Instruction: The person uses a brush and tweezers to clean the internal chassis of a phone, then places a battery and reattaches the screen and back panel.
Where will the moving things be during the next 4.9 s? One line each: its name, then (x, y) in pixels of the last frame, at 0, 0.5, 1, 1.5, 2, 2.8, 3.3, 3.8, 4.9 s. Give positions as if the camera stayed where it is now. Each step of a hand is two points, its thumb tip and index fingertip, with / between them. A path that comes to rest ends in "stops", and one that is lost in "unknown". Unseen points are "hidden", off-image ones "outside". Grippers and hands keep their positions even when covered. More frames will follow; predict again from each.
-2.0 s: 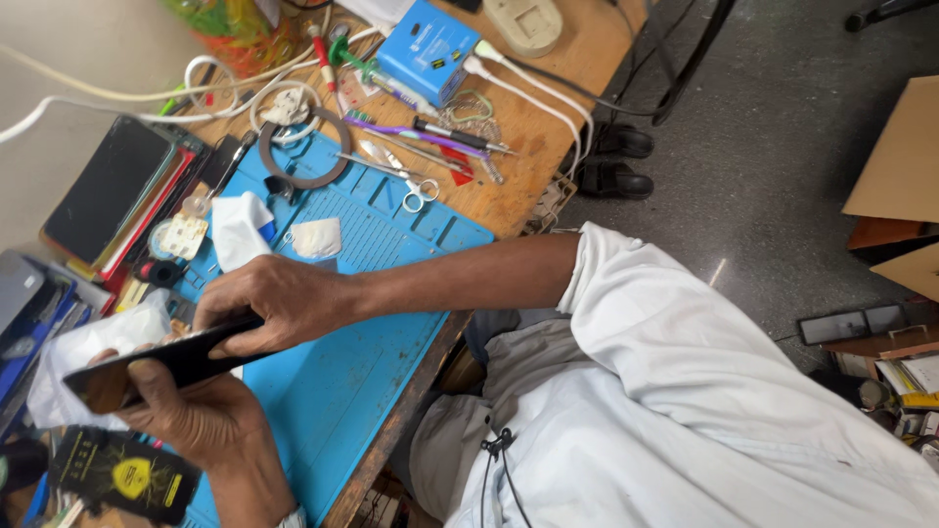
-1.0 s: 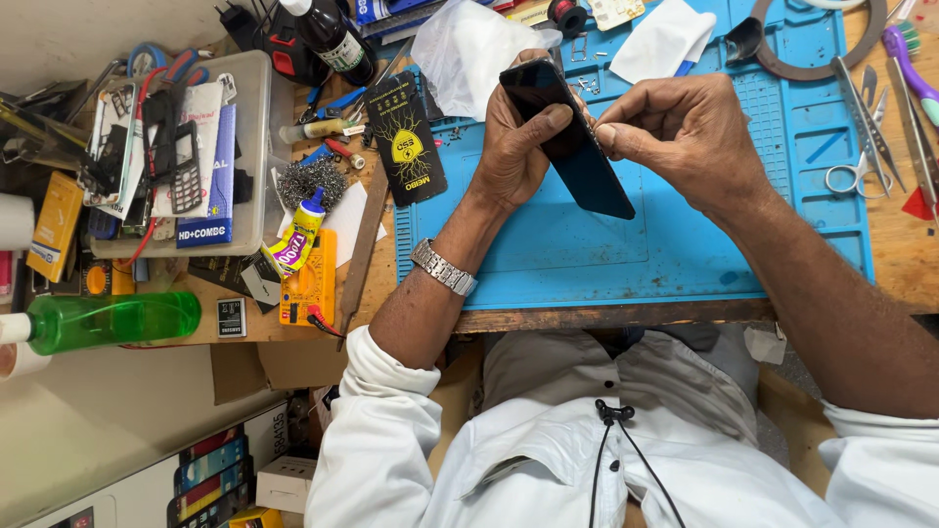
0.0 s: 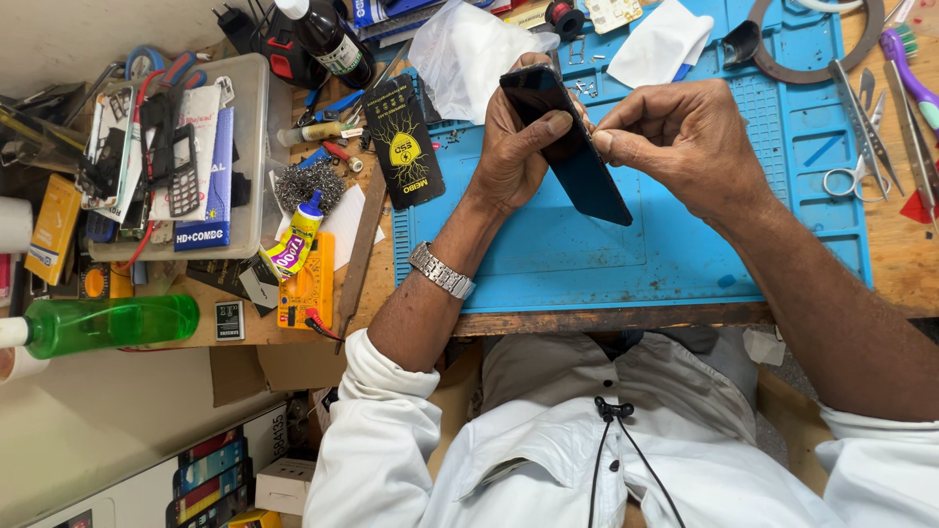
black smartphone with loose screen: (566, 144) (566, 146) (567, 147) (566, 147) (566, 147) (564, 145) (564, 145) (564, 144) (545, 107)
left hand: (566, 123)/(553, 77) (567, 126)/(553, 78) (570, 126)/(556, 79) (571, 129)/(556, 86) (571, 127)/(559, 85) (573, 126)/(558, 85) (574, 126)/(559, 81) (575, 126)/(560, 80) (524, 57)/(529, 35)
right hand: (601, 145)/(600, 137) (601, 147)/(601, 138) (602, 147)/(602, 140) (603, 147)/(603, 143) (605, 145)/(605, 141) (606, 144)/(605, 141) (606, 144)/(606, 141) (607, 144)/(607, 141) (591, 125)/(582, 101)

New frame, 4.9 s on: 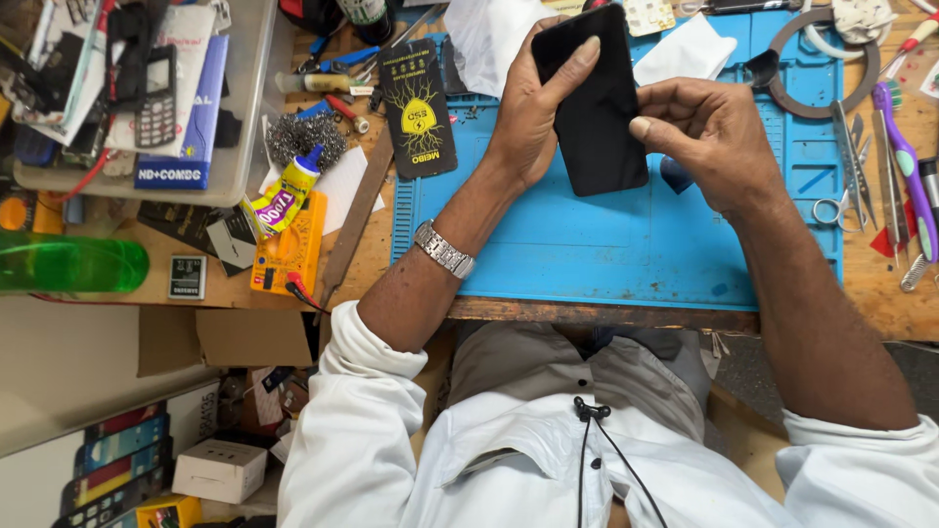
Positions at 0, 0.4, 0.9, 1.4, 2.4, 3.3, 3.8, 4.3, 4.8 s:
left hand: (588, 49)/(591, 29) (514, 26)/(606, 26) (528, 35)/(627, 39) (537, 30)/(632, 30) (531, 35)/(627, 47) (532, 29)/(621, 35) (533, 33)/(622, 32) (530, 30)/(620, 31) (536, 34)/(616, 37)
right hand: (634, 128)/(627, 104) (629, 140)/(627, 113) (643, 113)/(643, 102) (677, 30)/outside (628, 65)/(633, 36) (628, 76)/(629, 54) (620, 68)/(627, 48) (624, 76)/(619, 64) (608, 98)/(643, 21)

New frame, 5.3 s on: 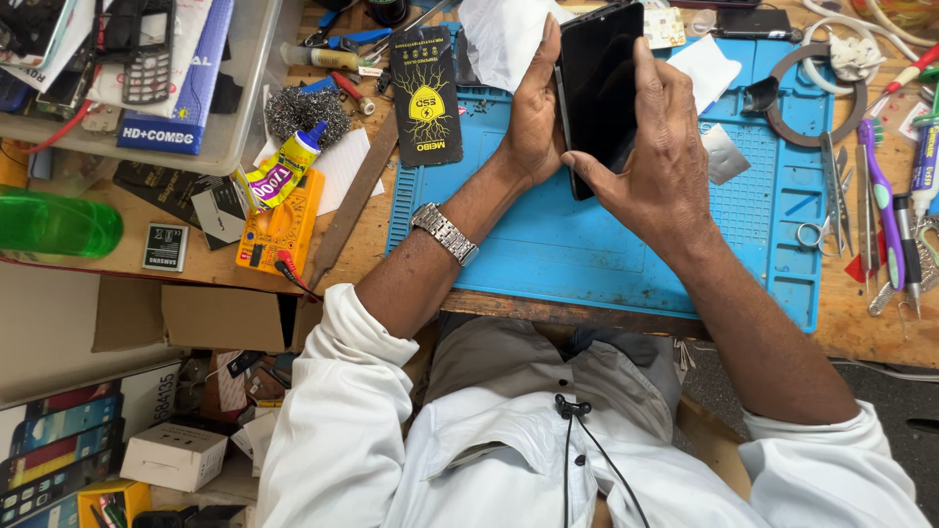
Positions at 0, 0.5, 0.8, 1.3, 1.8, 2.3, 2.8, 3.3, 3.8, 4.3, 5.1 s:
black smartphone with loose screen: (600, 98) (596, 91) (593, 90) (587, 90) (575, 116) (585, 102) (588, 101) (564, 108) (527, 99) (523, 90) (513, 70)
left hand: (545, 37)/(617, 40) (532, 36)/(616, 38) (531, 36)/(617, 30) (523, 37)/(615, 45) (506, 51)/(593, 50) (508, 48)/(603, 50) (510, 52)/(593, 43) (495, 34)/(576, 48) (461, 17)/(538, 33) (451, 11)/(528, 29) (412, 13)/outside
right hand: (563, 163)/(640, 43) (575, 155)/(635, 48) (572, 156)/(629, 50) (571, 155)/(631, 56) (627, 150)/(669, 96) (580, 193)/(641, 111) (585, 190)/(641, 116) (588, 125)/(662, 33) (633, 106)/(757, 15) (617, 109)/outside (533, 164)/(637, 40)

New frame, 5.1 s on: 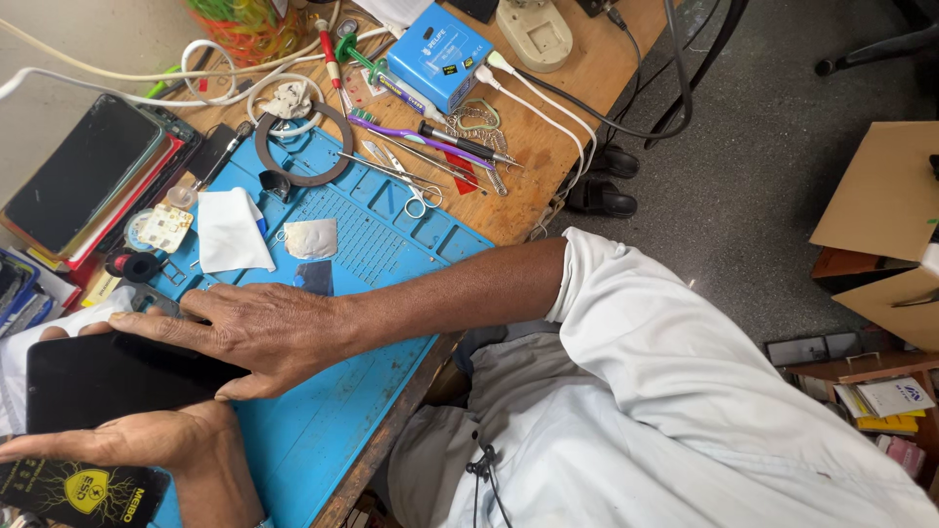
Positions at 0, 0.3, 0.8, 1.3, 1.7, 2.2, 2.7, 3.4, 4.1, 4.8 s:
black smartphone with loose screen: (135, 380) (136, 369) (140, 368) (135, 366) (140, 360) (163, 348) (165, 317) (181, 334) (177, 301) (196, 295)
left hand: (28, 459)/(11, 393) (99, 410)/(26, 419) (15, 447)/(86, 331) (84, 384)/(13, 402) (66, 416)/(18, 398) (102, 413)/(47, 406) (70, 371)/(110, 297) (62, 403)/(102, 300) (115, 340)/(146, 258) (151, 320)/(184, 247)
right hand: (234, 395)/(119, 316) (233, 385)/(124, 306) (235, 386)/(126, 308) (230, 389)/(112, 312) (234, 384)/(118, 305) (249, 376)/(130, 305) (249, 341)/(137, 277) (237, 309)/(227, 299) (185, 298)/(137, 298) (214, 294)/(142, 296)

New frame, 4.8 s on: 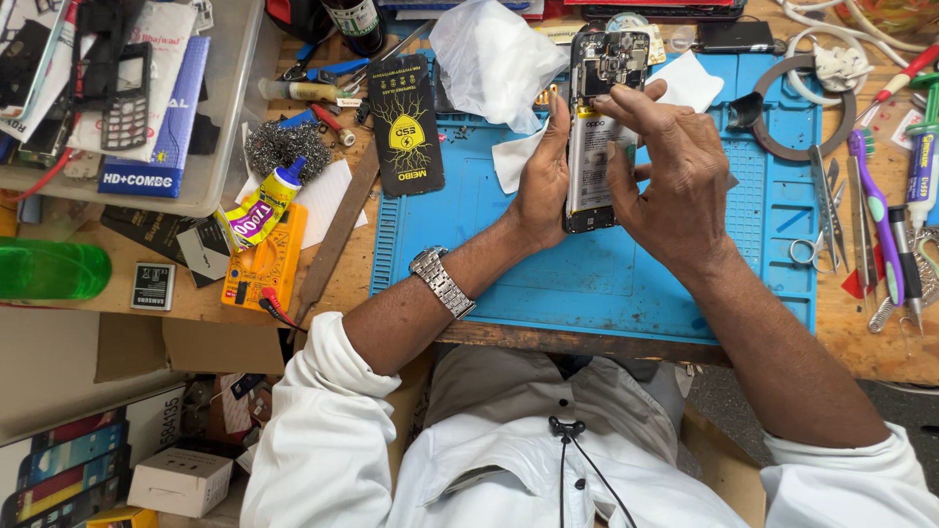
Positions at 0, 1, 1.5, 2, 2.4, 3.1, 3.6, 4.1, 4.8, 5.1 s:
black smartphone with loose screen: (603, 129) (608, 94) (594, 117) (582, 138) (585, 144) stops
left hand: (550, 99)/(629, 89) (570, 93)/(554, 36) (598, 108)/(592, 74) (591, 119)/(587, 88) (593, 126)/(591, 94) stops
right hand: (614, 145)/(625, 97) (625, 125)/(627, 87) (610, 144)/(614, 126) (628, 141)/(621, 139) (629, 149)/(625, 145) stops

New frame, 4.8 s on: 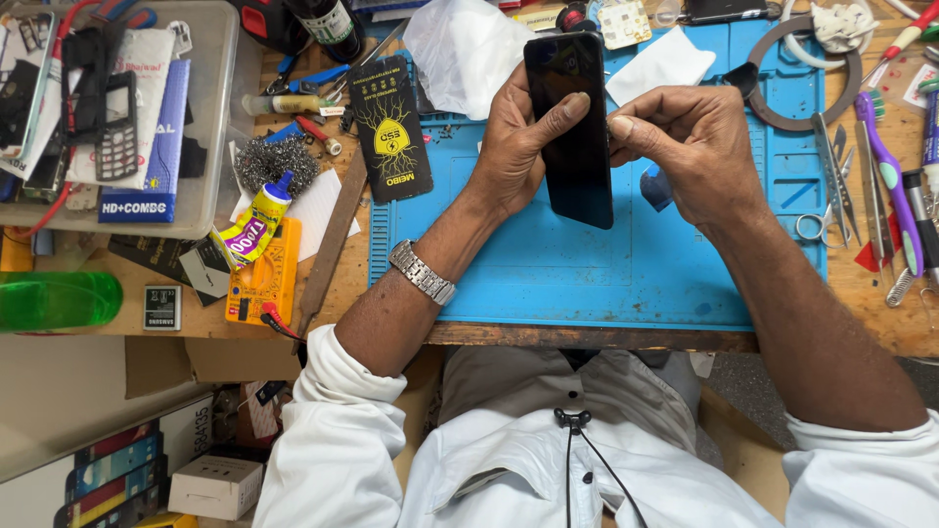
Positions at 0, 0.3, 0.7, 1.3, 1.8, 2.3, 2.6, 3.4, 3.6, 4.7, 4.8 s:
black smartphone with loose screen: (571, 129) (572, 129) (573, 130) (573, 131) (573, 134) (574, 119) (574, 101) (559, 93) (566, 91) (548, 97) (544, 97)
left hand: (579, 107)/(577, 71) (578, 108)/(577, 73) (580, 111)/(577, 75) (580, 112)/(577, 75) (582, 115)/(577, 77) (574, 95)/(576, 65) (512, 52)/(565, 38) (547, 112)/(560, 12) (559, 117)/(568, 13) (537, 101)/(543, 9) (532, 98)/(542, 7)
right hand: (617, 127)/(609, 126) (617, 130)/(611, 127) (619, 128)/(613, 129) (619, 129)/(613, 130) (616, 131)/(611, 132) (621, 115)/(611, 118) (607, 120)/(605, 88) (541, 199)/(566, 80) (545, 199)/(570, 78) (540, 194)/(561, 79) (539, 194)/(558, 85)

